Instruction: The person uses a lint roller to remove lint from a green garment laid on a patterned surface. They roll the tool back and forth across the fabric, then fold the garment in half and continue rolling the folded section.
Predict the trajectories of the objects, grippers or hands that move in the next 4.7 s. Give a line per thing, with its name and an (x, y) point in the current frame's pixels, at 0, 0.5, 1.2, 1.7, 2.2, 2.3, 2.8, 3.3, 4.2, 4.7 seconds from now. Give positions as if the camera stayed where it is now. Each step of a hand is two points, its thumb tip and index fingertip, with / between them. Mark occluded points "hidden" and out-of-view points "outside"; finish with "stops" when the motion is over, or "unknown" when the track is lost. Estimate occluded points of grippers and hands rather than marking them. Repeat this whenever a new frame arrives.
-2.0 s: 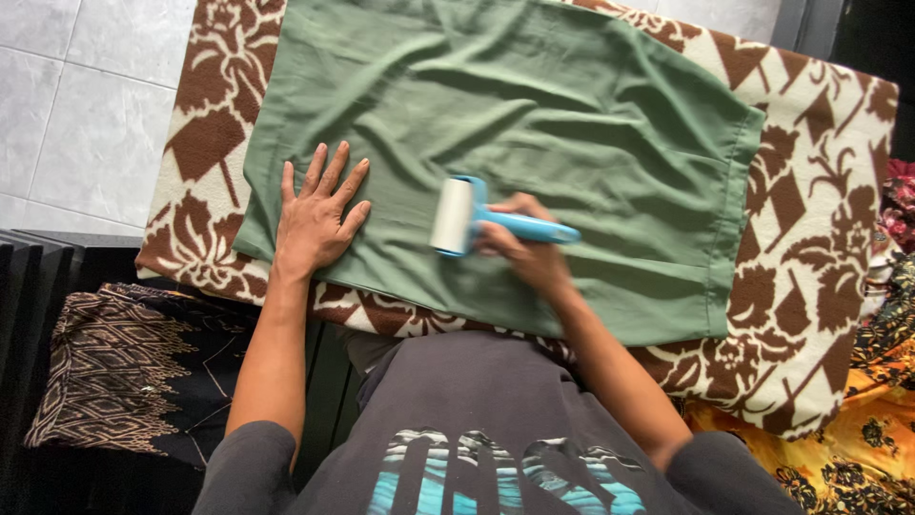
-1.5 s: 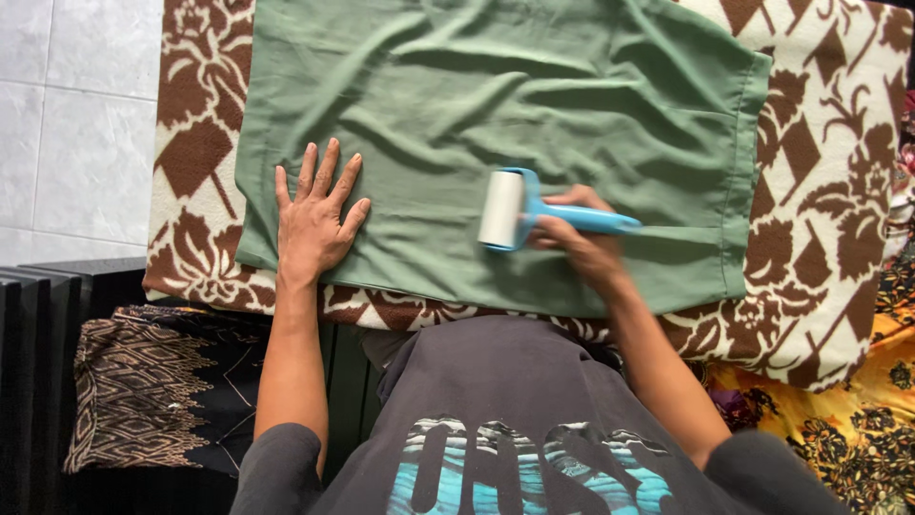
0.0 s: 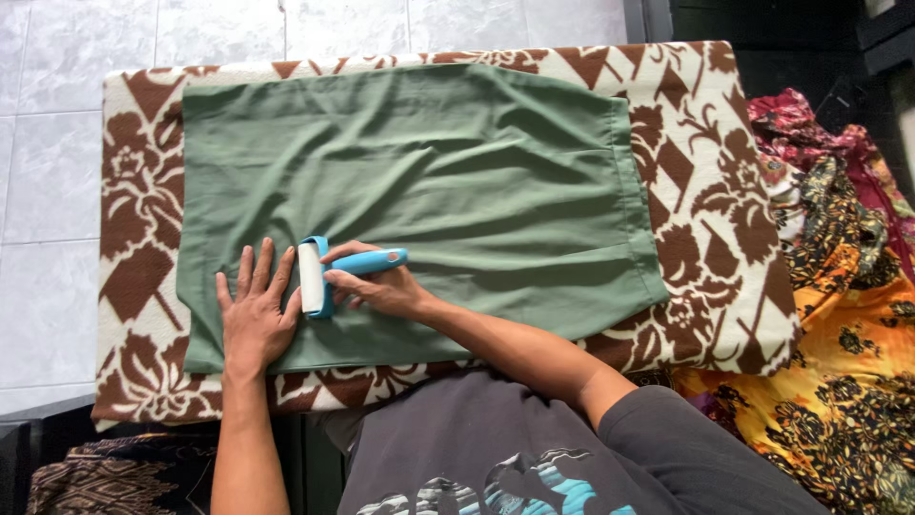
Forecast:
blue lint roller with white roll: (336, 269) (530, 261) (344, 261) (542, 254) (344, 264) (351, 263) (538, 257) (357, 262) (420, 256) (443, 257)
right hand: (331, 276)/(323, 260) (541, 263)/(531, 251) (343, 266)/(333, 253) (549, 255)/(541, 244) (340, 269)/(336, 257) (350, 269)/(343, 256) (545, 256)/(537, 245) (359, 269)/(351, 253) (423, 261)/(417, 249) (450, 261)/(442, 252)

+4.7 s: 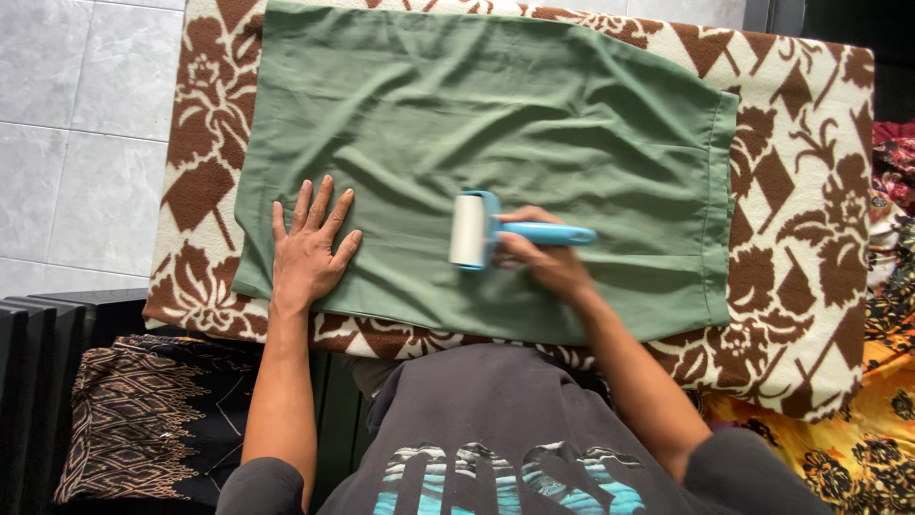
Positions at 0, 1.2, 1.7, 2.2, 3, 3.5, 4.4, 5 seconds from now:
blue lint roller with white roll: (500, 230) (567, 240) (456, 223) (497, 228) (399, 218) (595, 241) (531, 229) (421, 220)
right hand: (508, 236)/(500, 224) (573, 245)/(569, 231) (460, 228)/(456, 214) (503, 236)/(499, 222) (397, 225)/(392, 208) (600, 243)/(596, 229) (538, 234)/(534, 220) (420, 227)/(415, 209)

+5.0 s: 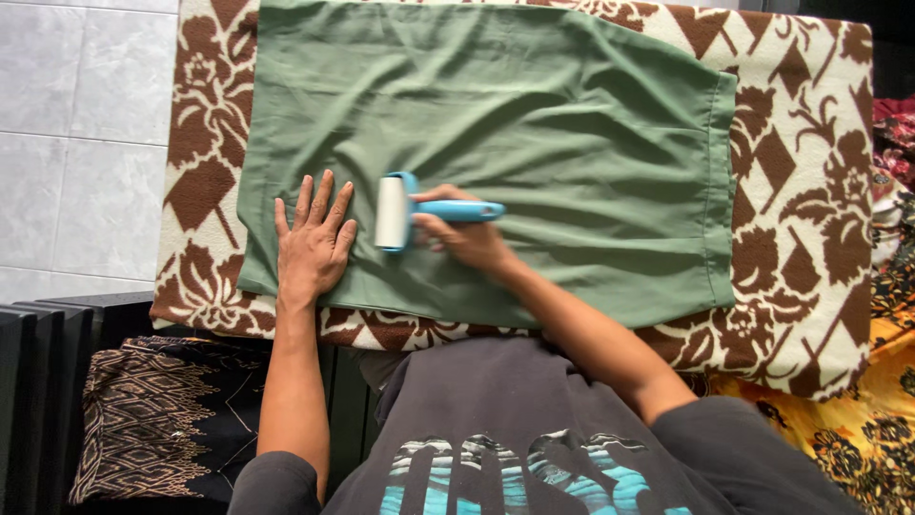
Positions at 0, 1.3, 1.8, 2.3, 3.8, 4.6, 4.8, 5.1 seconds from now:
blue lint roller with white roll: (419, 212) (395, 278) (596, 299) (394, 273) (606, 304) (459, 281) (574, 296) (524, 287)
left hand: (354, 224)/(348, 184) (352, 260)/(328, 217) (367, 274)/(345, 228) (353, 278)/(346, 237) stops
right hand: (418, 219)/(413, 201) (391, 291)/(387, 272) (598, 309)/(594, 295) (385, 286)/(391, 264) (610, 315)/(606, 301) (463, 294)/(462, 274) (581, 307)/(577, 294) (525, 297)/(529, 286)

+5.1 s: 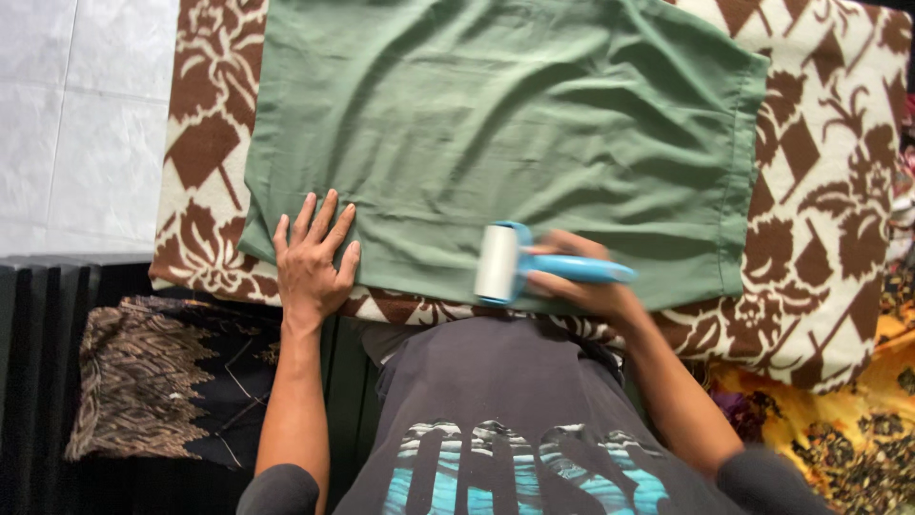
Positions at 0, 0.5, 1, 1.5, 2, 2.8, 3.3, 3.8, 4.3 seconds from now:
blue lint roller with white roll: (530, 266) (450, 252) (568, 275) (424, 248) (579, 276) (544, 263) (454, 247) (541, 267) (471, 254)
right hand: (531, 277)/(535, 266) (448, 266)/(465, 249) (572, 289)/(572, 276) (422, 263)/(422, 244) (585, 288)/(582, 273) (548, 276)/(545, 259) (456, 262)/(456, 242) (542, 283)/(538, 264) (472, 270)/(466, 247)

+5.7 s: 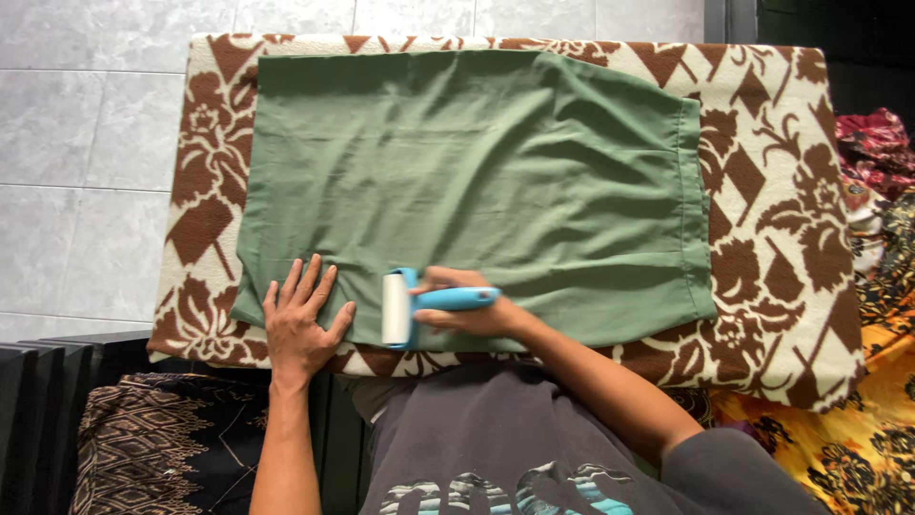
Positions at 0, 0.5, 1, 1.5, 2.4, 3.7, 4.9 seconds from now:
blue lint roller with white roll: (422, 302) (563, 311) (398, 300) (597, 312) (532, 308) (565, 311) (524, 307)
right hand: (420, 319)/(420, 301) (570, 325)/(566, 310) (396, 315)/(399, 301) (602, 324)/(597, 309) (537, 322)/(531, 301) (573, 321)/(570, 308) (532, 318)/(524, 300)

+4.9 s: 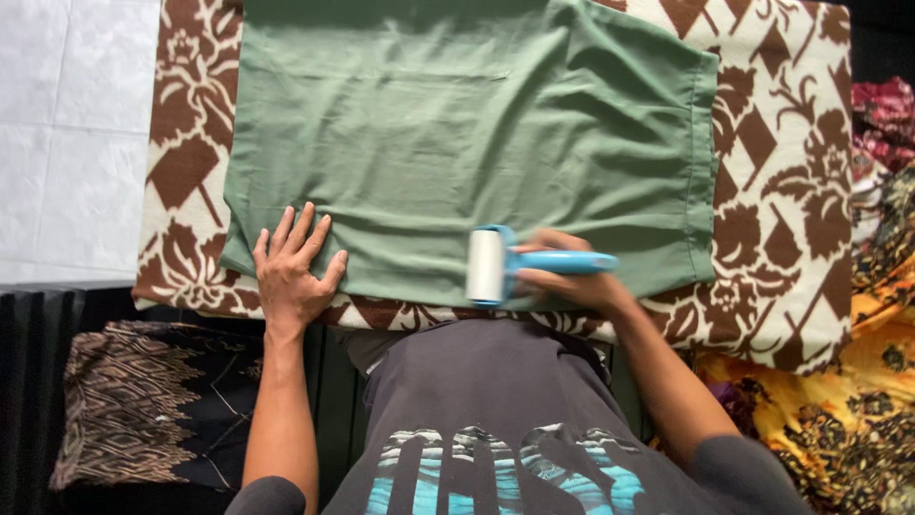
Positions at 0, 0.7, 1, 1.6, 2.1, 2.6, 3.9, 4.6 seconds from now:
blue lint roller with white roll: (519, 263) (584, 266) (717, 271) (669, 250) (647, 248) (719, 247) (671, 250) (735, 241)
left hand: (344, 255)/(329, 217) (342, 254)/(330, 215) (433, 237)/(426, 204) (528, 294)/(528, 208) (535, 294)/(539, 201) (541, 294)/(545, 202) (540, 301)/(537, 198) (541, 301)/(537, 197)
right hand: (526, 275)/(518, 257) (589, 273)/(585, 261) (722, 273)/(713, 262) (662, 242)/(669, 236) (636, 244)/(645, 237) (708, 241)/(711, 239) (663, 245)/(664, 244) (732, 236)/(732, 231)

